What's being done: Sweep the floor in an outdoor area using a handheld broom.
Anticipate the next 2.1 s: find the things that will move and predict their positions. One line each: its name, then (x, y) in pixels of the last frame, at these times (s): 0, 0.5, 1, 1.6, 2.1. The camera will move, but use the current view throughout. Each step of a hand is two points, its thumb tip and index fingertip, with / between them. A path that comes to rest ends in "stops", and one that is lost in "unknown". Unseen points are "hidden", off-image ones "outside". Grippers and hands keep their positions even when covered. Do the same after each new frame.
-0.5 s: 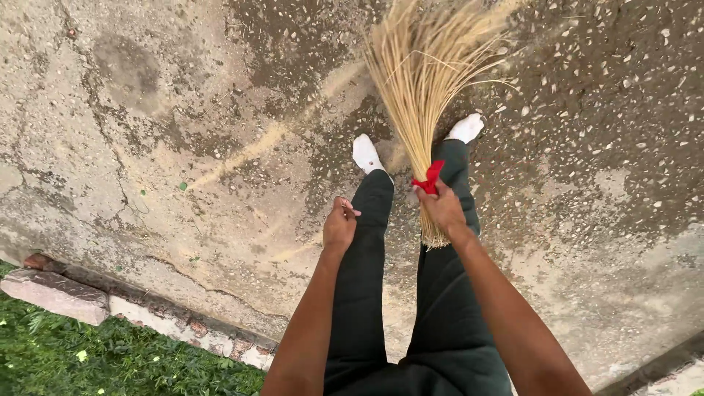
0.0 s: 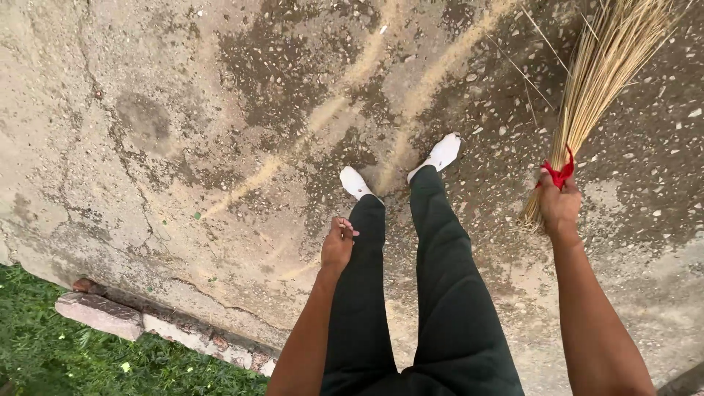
straw broom with red tie: (583, 105) (444, 52) (407, 91) (428, 122) (371, 88)
left hand: (350, 230)/(348, 226) (373, 209)/(372, 206) (379, 196)/(381, 192) (381, 170)/(381, 167) (373, 179)/(372, 176)
right hand: (532, 175)/(545, 172) (485, 175)/(500, 141) (446, 159)/(451, 139) (459, 196)/(455, 201) (395, 143)/(400, 153)

